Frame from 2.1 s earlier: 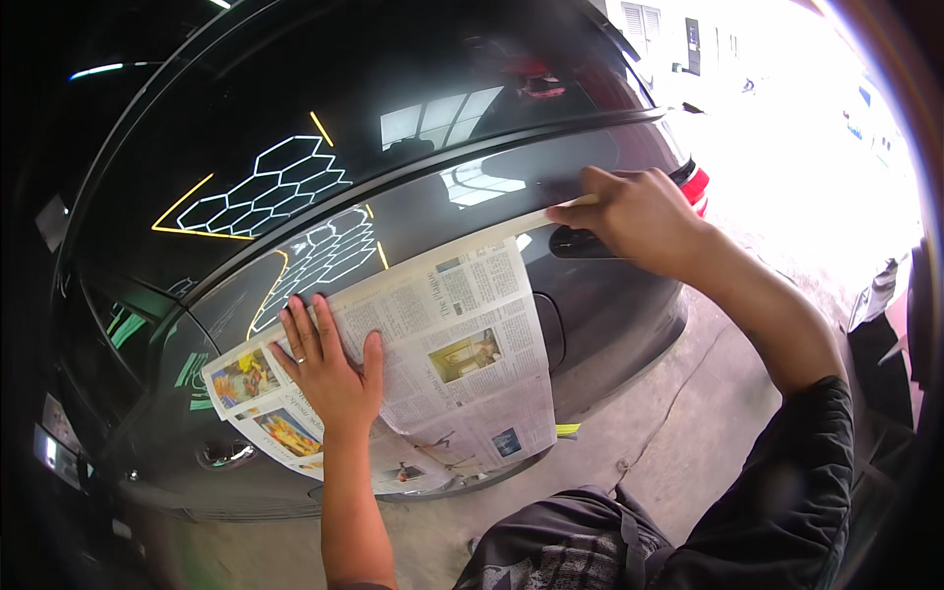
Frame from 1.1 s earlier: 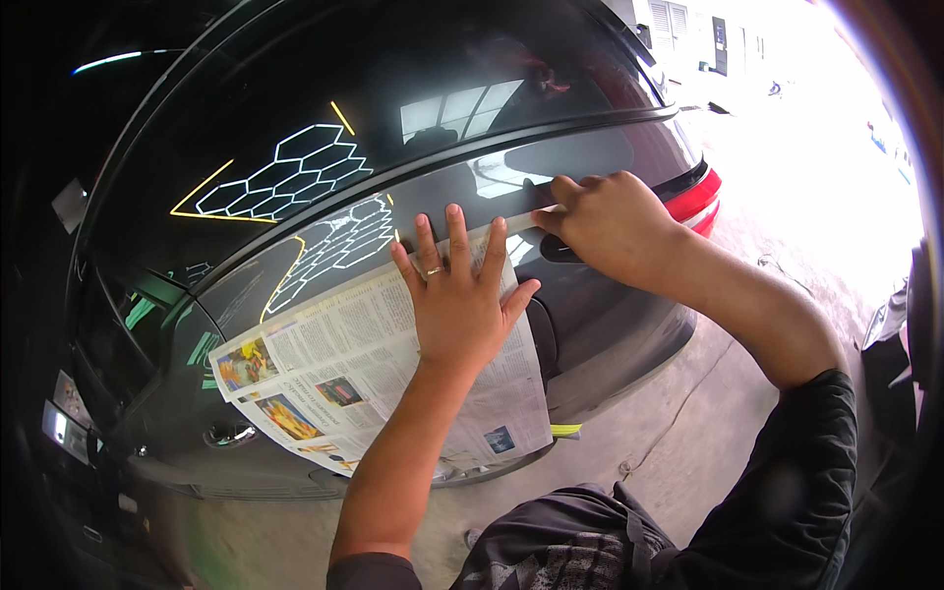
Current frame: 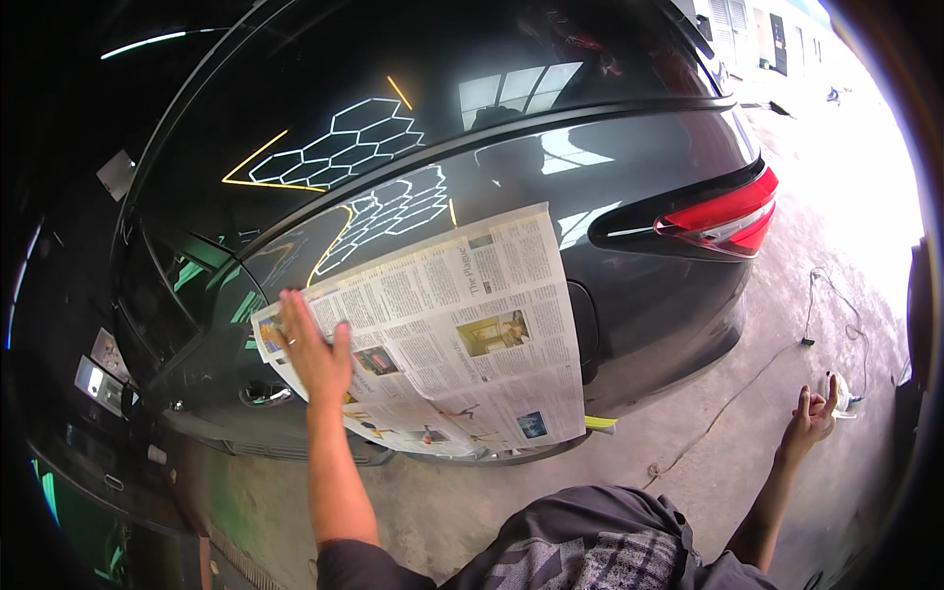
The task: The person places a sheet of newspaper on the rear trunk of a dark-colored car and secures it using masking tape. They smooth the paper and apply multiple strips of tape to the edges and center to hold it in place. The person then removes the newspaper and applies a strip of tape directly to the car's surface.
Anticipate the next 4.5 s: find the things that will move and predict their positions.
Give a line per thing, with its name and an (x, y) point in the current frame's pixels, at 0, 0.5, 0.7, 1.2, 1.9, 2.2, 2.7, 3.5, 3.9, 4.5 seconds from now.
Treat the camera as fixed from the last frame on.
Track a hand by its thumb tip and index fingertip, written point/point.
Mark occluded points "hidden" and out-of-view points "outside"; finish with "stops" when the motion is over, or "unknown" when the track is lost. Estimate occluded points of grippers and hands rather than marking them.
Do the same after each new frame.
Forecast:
Lifestyle newspaper sheet: (435, 339) (443, 335) (443, 333) (447, 329) (471, 425) (252, 424) (317, 156) (331, 155) (340, 155) (366, 168)
roll of cream masking tape: (838, 394) (645, 433) (604, 438) (610, 429) hidden hidden hidden hidden hidden hidden
left hand: (347, 322)/(292, 290) (328, 374)/(283, 379) (358, 393)/(315, 404) (378, 406)/(358, 416) (418, 430)/(425, 423) (197, 342)/(200, 290) (325, 342)/(317, 331) (414, 304)/(403, 269) (250, 168)/(229, 126) (265, 106)/(239, 75)
right hand: (806, 388)/(831, 373) (598, 405)/(640, 385) (548, 411)/(589, 397) (553, 407)/(576, 400) (587, 437)/(577, 368) unknown

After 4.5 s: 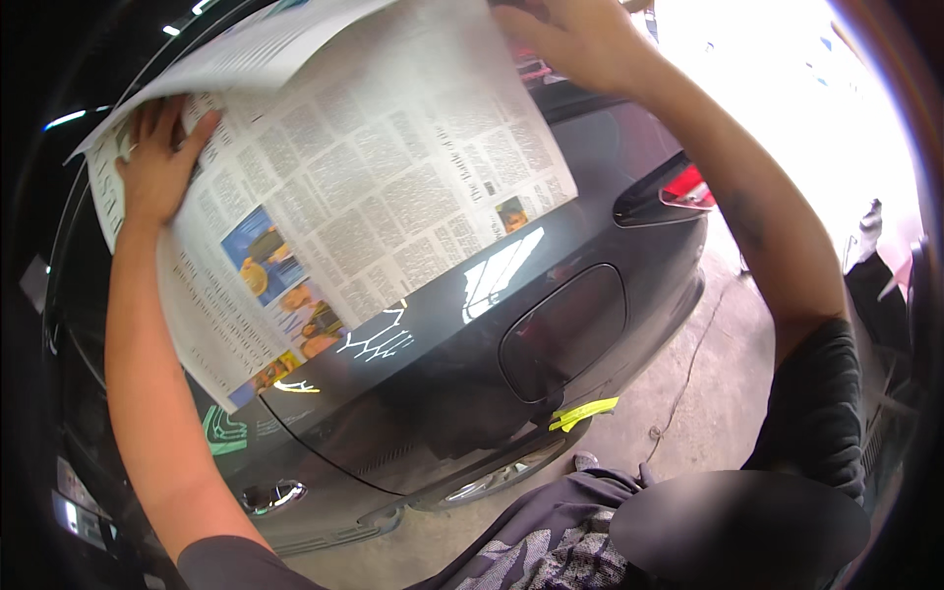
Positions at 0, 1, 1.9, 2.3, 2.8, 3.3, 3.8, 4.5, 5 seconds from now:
Lifestyle newspaper sheet: (339, 184) (336, 175) (340, 174) (338, 176) (338, 173) (301, 194) (300, 195) (306, 204) hidden
roll of cream masking tape: hidden (607, 277) (644, 255) (650, 254) (642, 256) (593, 284) (426, 343) (311, 395) (359, 381)
left hand: (197, 132)/(166, 99) (188, 115)/(163, 95) (189, 111)/(165, 92) unknown
right hand: (490, 29)/outside (520, 289)/(522, 226) (550, 266)/(571, 197) (552, 271)/(574, 204) (548, 278)/(557, 212) (499, 319)/(487, 254) (383, 401)/(342, 348) (299, 450)/(257, 397) (326, 421)/(293, 359)

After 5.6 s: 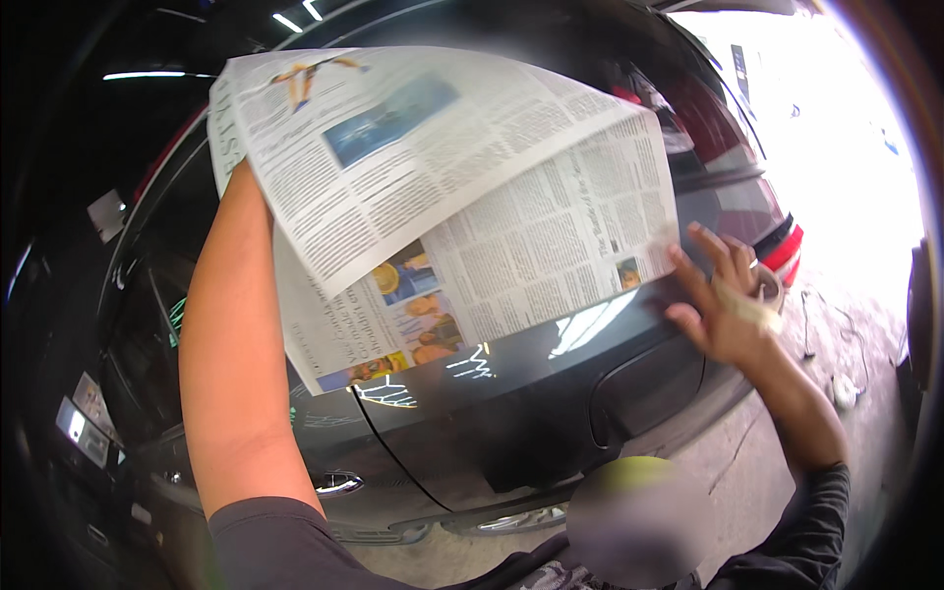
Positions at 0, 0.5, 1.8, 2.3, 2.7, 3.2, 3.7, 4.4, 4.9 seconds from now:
Lifestyle newspaper sheet: hidden (409, 193) (366, 232) (384, 468) outside (825, 481) (882, 408) (857, 265) (765, 209)
roll of cream masking tape: (752, 298) (521, 10) (441, 100) (644, 358) (834, 519) hidden hidden hidden (777, 195)
right hand: (664, 309)/(667, 258) (468, 76)/(466, 27) (391, 251)/(366, 205) outside outside (873, 498)/(867, 493) unknown

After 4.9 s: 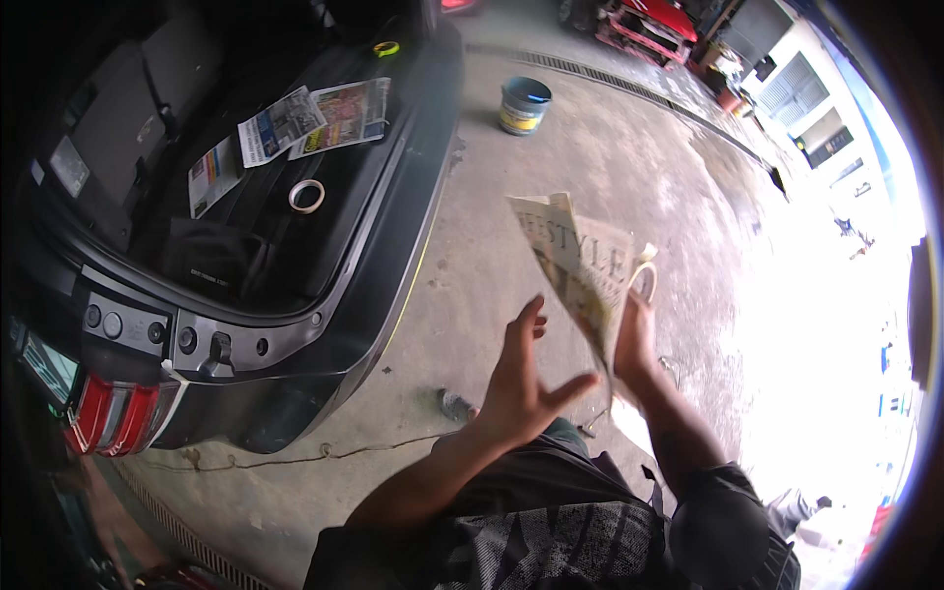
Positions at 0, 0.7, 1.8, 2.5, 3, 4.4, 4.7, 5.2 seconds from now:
Lifestyle newspaper sheet: (583, 273) (483, 203) hidden (271, 218) (330, 268) (320, 264) stops
roll of cream masking tape: (643, 280) (561, 136) hidden (255, 237) (230, 270) (233, 307) stops
left hand: (587, 384)/(535, 306) (406, 224)/(407, 236) (357, 433)/(359, 431) (182, 406)/(176, 405) (186, 365)/(171, 352) (193, 386)/(183, 354) (189, 385)/(178, 354) (189, 393)/(179, 354)
right hand: (589, 306)/(592, 289) (536, 150)/(536, 153) unknown

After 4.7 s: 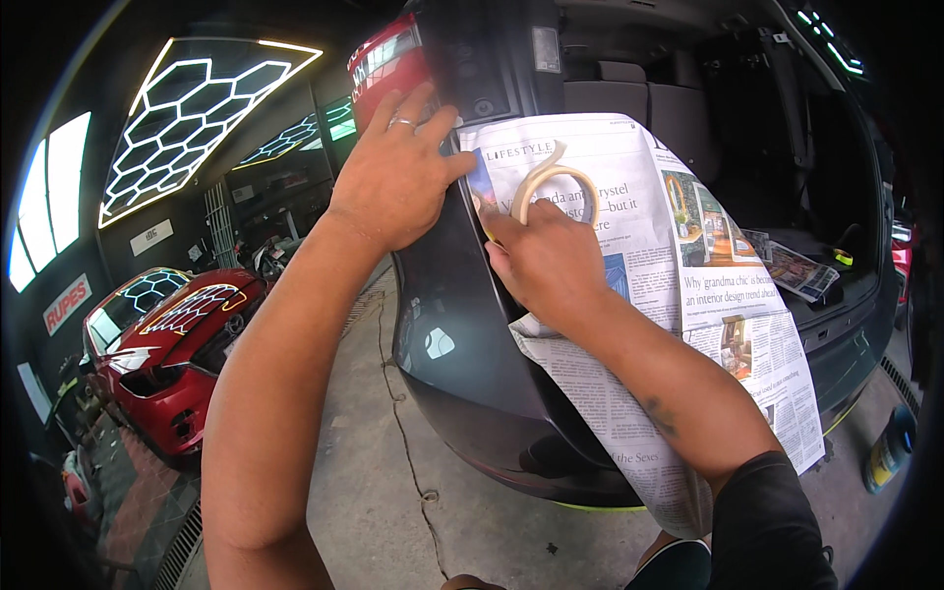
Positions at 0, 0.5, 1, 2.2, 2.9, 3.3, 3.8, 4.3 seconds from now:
Lifestyle newspaper sheet: (671, 302) (673, 305) (672, 301) (647, 310) (653, 328) (665, 330) (660, 324) (675, 326)
roll of cream masking tape: (555, 202) (557, 211) (545, 213) (721, 439) (741, 533) (710, 473) (774, 421) (783, 451)
left hand: (431, 179)/(461, 154) (421, 180)/(461, 152) (414, 184)/(459, 156) (466, 232)/(494, 215) (481, 281)/(512, 264) (498, 281)/(520, 269) (509, 276)/(524, 265) (520, 297)/(544, 286)
right hand: (492, 250)/(486, 213) (505, 262)/(492, 222) (519, 267)/(493, 225) (634, 507)/(647, 457) (670, 537)/(656, 535) (619, 466)/(639, 445) (684, 459)/(689, 450) (714, 513)/(707, 470)

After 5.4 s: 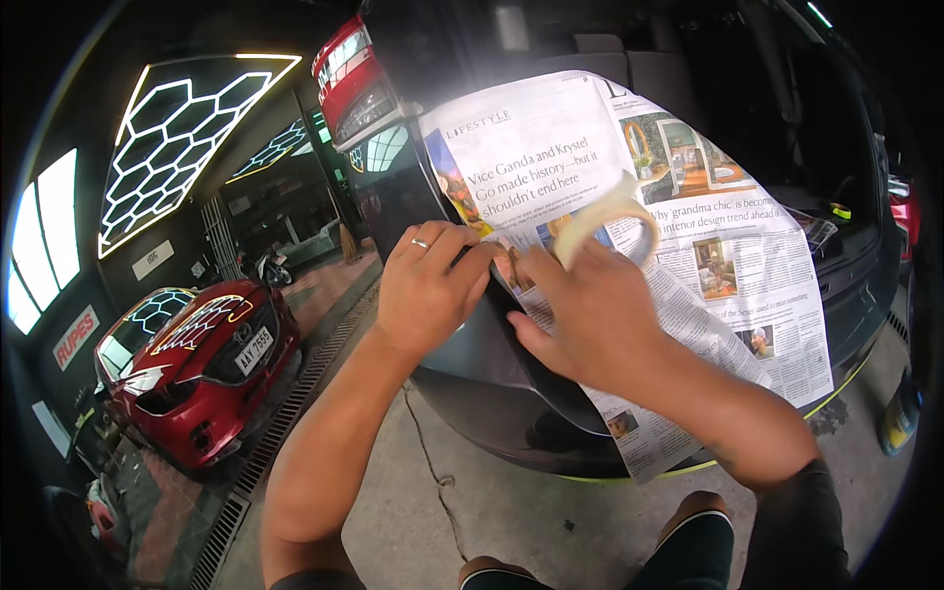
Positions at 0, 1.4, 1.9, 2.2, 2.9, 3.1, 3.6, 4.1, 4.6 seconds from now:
roll of cream masking tape: (606, 236) (551, 231) (544, 219) (544, 206) (543, 195) (535, 186) (537, 191) (551, 206) (556, 216)
left hand: (474, 265)/(489, 251) (393, 206)/(437, 170) (395, 207)/(439, 171) (396, 205)/(437, 168) (399, 206)/(437, 168) (406, 202)/(435, 167) (402, 204)/(437, 169) (401, 204)/(437, 169) (400, 213)/(437, 180)
right hand: (523, 315)/(530, 269) (509, 283)/(473, 234) (514, 270)/(480, 227) (514, 269)/(488, 233) (514, 268)/(474, 206) (510, 264)/(469, 199) (518, 259)/(479, 207) (528, 275)/(473, 214) (533, 270)/(479, 224)

